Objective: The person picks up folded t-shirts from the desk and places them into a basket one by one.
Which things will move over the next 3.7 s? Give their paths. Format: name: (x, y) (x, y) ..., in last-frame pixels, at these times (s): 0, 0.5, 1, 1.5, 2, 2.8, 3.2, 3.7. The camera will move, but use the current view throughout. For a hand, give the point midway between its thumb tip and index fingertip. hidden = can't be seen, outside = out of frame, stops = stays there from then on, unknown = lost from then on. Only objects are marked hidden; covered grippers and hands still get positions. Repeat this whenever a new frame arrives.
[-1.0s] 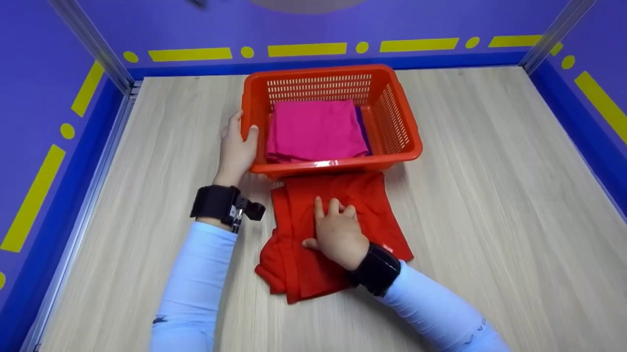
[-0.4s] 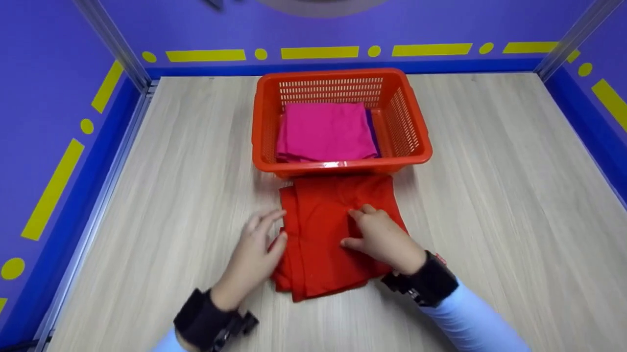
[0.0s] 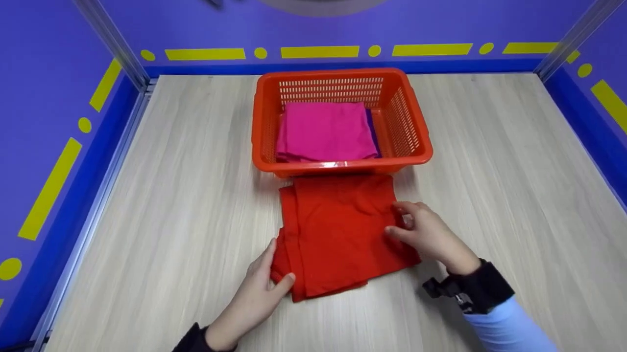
folded red t-shirt: (343, 235) (343, 235) (344, 234) (342, 237) (345, 241) (360, 222) (351, 172) (344, 117)
left hand: (289, 258) (295, 243) (307, 234) (316, 237) (316, 244) (322, 220) (313, 173) (304, 123)
right hand: (392, 220) (391, 218) (372, 235) (369, 239) (372, 244) (405, 226) (390, 181) (379, 128)

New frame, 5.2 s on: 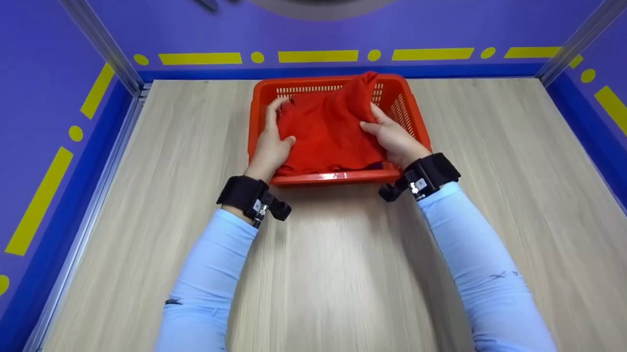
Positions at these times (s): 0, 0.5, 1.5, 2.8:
left hand: (296, 124) (302, 148) (295, 152) (298, 146)
right hand: (363, 114) (367, 122) (369, 142) (377, 137)

